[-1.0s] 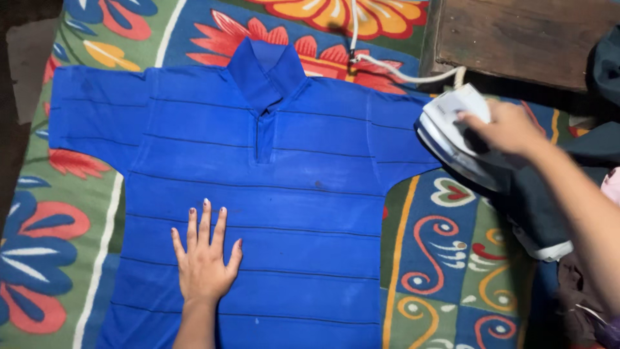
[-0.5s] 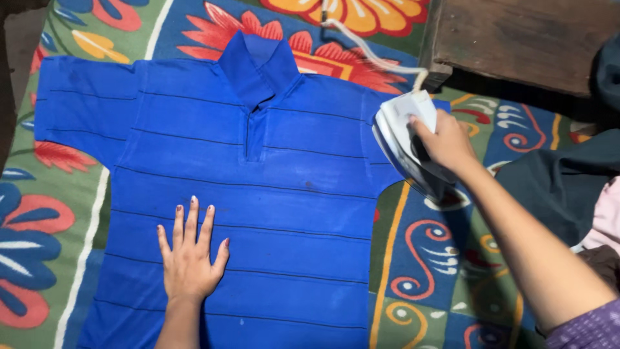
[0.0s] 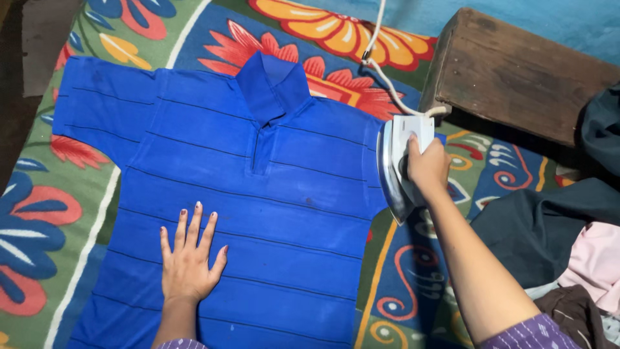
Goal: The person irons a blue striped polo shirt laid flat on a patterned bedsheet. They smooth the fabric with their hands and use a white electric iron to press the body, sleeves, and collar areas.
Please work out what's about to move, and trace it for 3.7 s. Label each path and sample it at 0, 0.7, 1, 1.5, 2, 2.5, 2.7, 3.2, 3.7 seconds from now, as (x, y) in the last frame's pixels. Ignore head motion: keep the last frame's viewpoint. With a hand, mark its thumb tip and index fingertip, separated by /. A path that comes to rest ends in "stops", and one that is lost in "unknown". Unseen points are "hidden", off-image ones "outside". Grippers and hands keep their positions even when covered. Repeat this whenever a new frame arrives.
white electric iron: (405, 163) (404, 174) (402, 179) (393, 186) (392, 230) (330, 223) (337, 202) (312, 270) (316, 268)
left hand: (226, 248)/(215, 212) (227, 247)/(216, 212) (227, 245)/(214, 211) (221, 246)/(209, 212) (217, 249)/(205, 215) (215, 249)/(203, 215) (216, 250)/(202, 216) (175, 277)/(169, 243) (133, 296)/(125, 263)
right hand: (411, 139)/(425, 150) (411, 151)/(426, 160) (408, 155)/(421, 161) (402, 163)/(415, 169) (398, 202)/(407, 212) (338, 206)/(354, 212) (344, 186)/(358, 193) (319, 253)/(334, 260) (323, 247)/(339, 255)

